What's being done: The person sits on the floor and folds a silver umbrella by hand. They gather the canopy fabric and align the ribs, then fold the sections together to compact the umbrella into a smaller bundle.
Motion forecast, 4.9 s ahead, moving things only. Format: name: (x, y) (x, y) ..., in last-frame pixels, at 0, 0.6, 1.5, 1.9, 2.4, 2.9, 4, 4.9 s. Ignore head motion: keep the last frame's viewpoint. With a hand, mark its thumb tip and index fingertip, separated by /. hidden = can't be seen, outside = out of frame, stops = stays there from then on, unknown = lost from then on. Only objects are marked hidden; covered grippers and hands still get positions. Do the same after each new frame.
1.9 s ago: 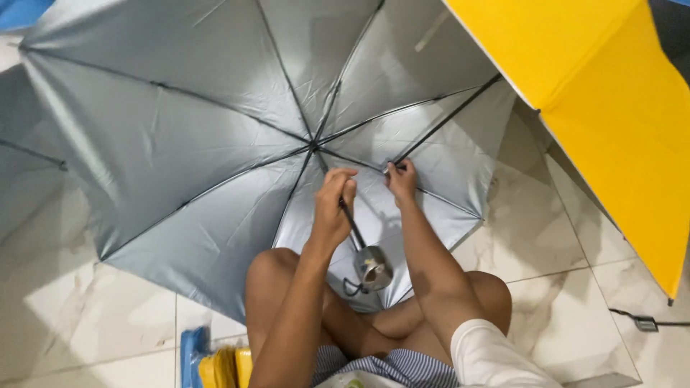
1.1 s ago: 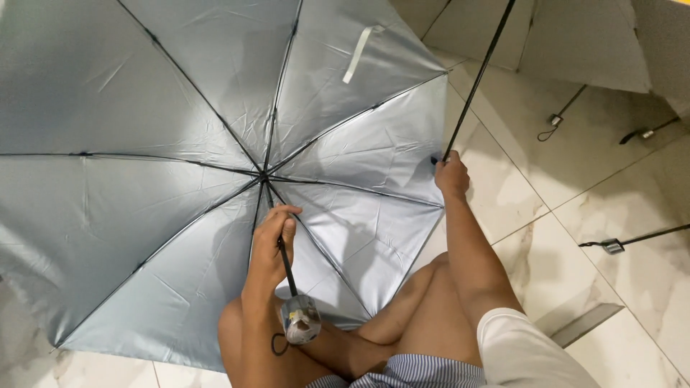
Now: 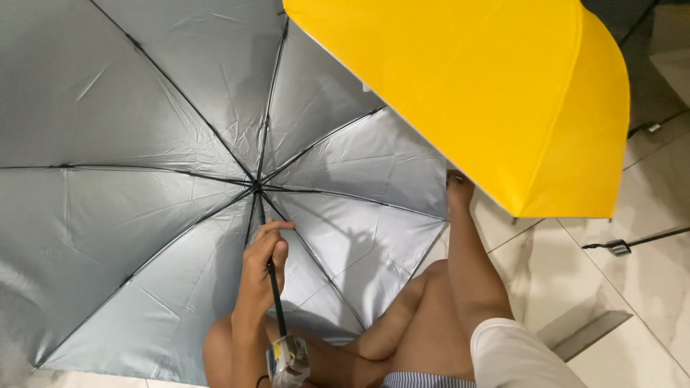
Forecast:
silver umbrella: (257, 186) (201, 176) (222, 177) (231, 181) (247, 201) (266, 213) (263, 177) (241, 159)
yellow umbrella: (485, 92) (266, 98) stops
left hand: (281, 238)/(285, 264) (234, 213)/(243, 214) (248, 247)/(259, 242) (248, 247)/(261, 242) (259, 240)/(265, 230) (262, 233)/(266, 234) (243, 207)/(233, 195) (246, 207)/(244, 195)
right hand: (453, 172)/(449, 170) (339, 204)/(343, 188) (236, 169)/(248, 163) (249, 177)/(258, 176) (256, 206)/(264, 201) (271, 216)/(278, 217) (271, 180)/(280, 180) (244, 147)/(258, 147)

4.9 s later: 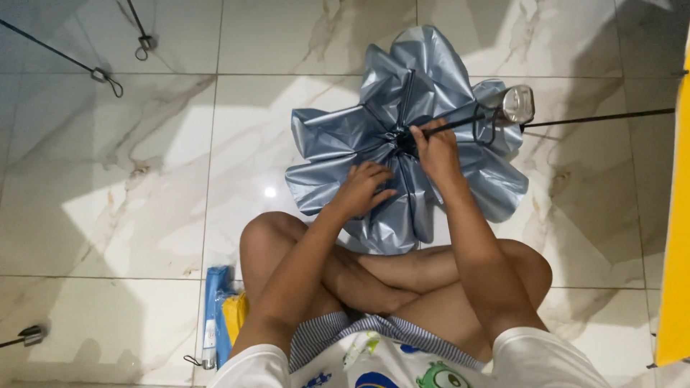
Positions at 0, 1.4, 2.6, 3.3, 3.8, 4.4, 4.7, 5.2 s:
silver umbrella: (405, 140) (396, 157) (415, 160) (431, 158) (440, 158) (444, 158) stops
left hand: (393, 192)/(392, 179) (392, 165)/(380, 175) (382, 197)/(385, 191) (374, 162)/(371, 152) (388, 186)/(410, 152) (396, 178)/(398, 179) (393, 187)/(396, 177) (392, 175)/(398, 155)
right hand: (411, 129)/(421, 133) (390, 143)/(400, 146) (422, 149)/(421, 151) (430, 152)/(430, 151) (410, 157)/(413, 150) (435, 150)/(437, 150) (445, 148)/(445, 150) (448, 141)/(447, 148)

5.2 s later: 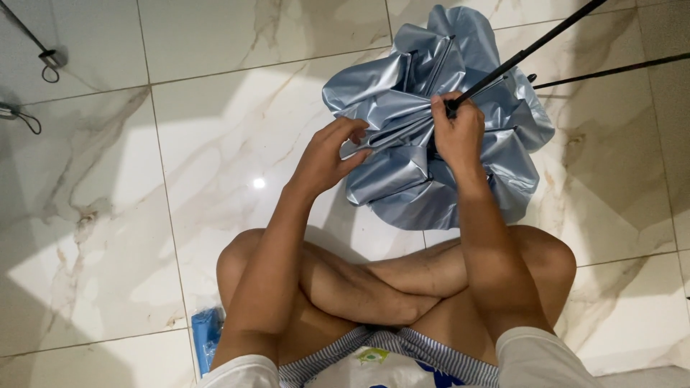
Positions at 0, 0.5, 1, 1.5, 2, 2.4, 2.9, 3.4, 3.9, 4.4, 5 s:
silver umbrella: (440, 119) (441, 118) (440, 118) (442, 119) (435, 119) (433, 120) (434, 119) (437, 115) (421, 116) (418, 116) (428, 116)
left hand: (366, 153)/(370, 127) (362, 141)/(365, 140) (371, 148)/(368, 154) (363, 146)/(344, 134) (369, 144)/(359, 135) (366, 161)/(356, 136) (386, 155)/(387, 151) (387, 165)/(391, 161) (380, 149)/(387, 141) (345, 142)/(340, 133) (346, 133)/(348, 124)
right hand: (439, 95)/(438, 102) (438, 97)/(438, 105) (444, 95)/(441, 103) (458, 93)/(451, 103) (453, 96)/(447, 102) (444, 95)/(441, 102) (443, 95)/(443, 102) (443, 97)/(443, 103) (409, 114)/(413, 117) (419, 115)/(422, 118) (436, 113)/(436, 116)

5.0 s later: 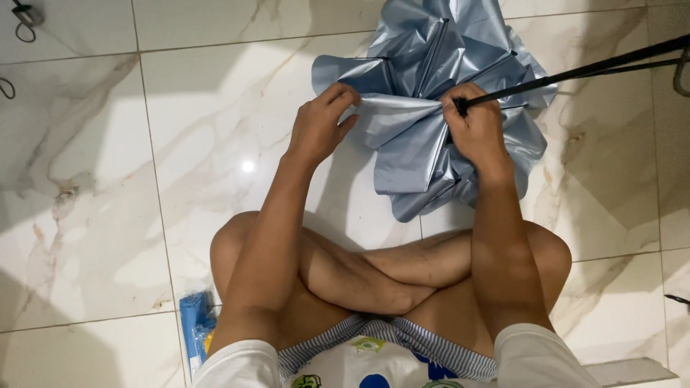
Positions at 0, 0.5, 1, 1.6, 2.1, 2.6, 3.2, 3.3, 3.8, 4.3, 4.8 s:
silver umbrella: (440, 102) (439, 105) (438, 104) (424, 100) (427, 99) (436, 103) (438, 105) (438, 106) (437, 106) (437, 107) (434, 97)
left hand: (353, 115)/(356, 106) (348, 100)/(348, 103) (359, 108)/(345, 124) (370, 124)/(384, 107) (380, 141)/(406, 106) (366, 159)/(404, 111) (376, 158)/(371, 149) (371, 146)/(366, 145) (364, 133)/(367, 135) (417, 184)/(410, 186) (422, 183)/(422, 176)
right hand: (447, 101)/(446, 103) (444, 102)/(444, 106) (441, 101)/(438, 104) (403, 112)/(404, 114) (395, 110)/(406, 109) (430, 96)/(432, 96) (441, 92)/(443, 97) (439, 92)/(442, 97) (442, 92)/(444, 96) (439, 96)/(439, 98) (432, 97)/(436, 103)

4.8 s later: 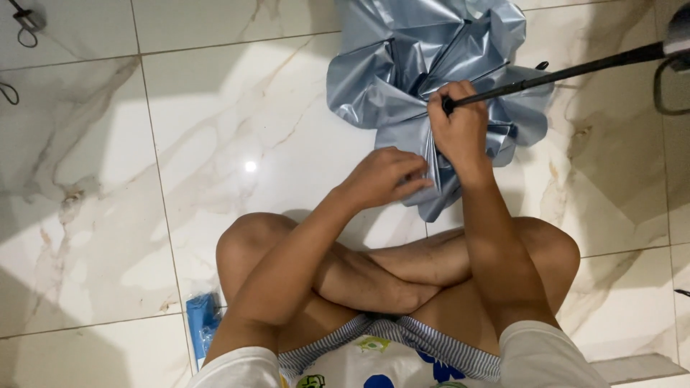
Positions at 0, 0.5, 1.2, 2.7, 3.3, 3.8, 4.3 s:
silver umbrella: (437, 95) (410, 99) (424, 100) (427, 98) (429, 98) (422, 100) (429, 99)
left hand: (426, 182)/(426, 175) (368, 136)/(372, 118) (367, 137)/(352, 137) (372, 138)/(381, 118) (364, 113)/(358, 119) (346, 124)/(355, 111) (348, 113)/(349, 100)
right hand: (435, 95)/(439, 101) (429, 111)/(429, 113) (454, 97)/(449, 102) (448, 91)/(452, 96) (459, 88)/(457, 95) (438, 95)/(442, 102) (451, 91)/(453, 95)

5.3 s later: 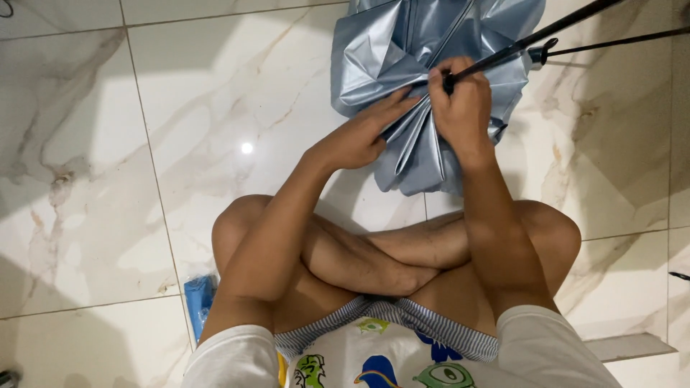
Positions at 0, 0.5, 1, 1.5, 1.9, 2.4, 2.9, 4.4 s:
silver umbrella: (433, 81) (447, 78) (445, 79) (445, 78) (445, 80) (443, 80) stops
left hand: (374, 141)/(417, 96) (400, 139)/(405, 120) (411, 120)/(410, 106) (400, 128)/(396, 115) (392, 123)/(392, 117) (369, 100)/(387, 100) (383, 113)/(385, 105) (376, 104)/(361, 109)
right hand: (436, 71)/(439, 73) (476, 59)/(471, 68) (474, 57)/(471, 71) (474, 57)/(470, 70) (472, 58)/(469, 67) (468, 58)/(465, 66) (466, 59)/(464, 66) (459, 60)/(458, 64)

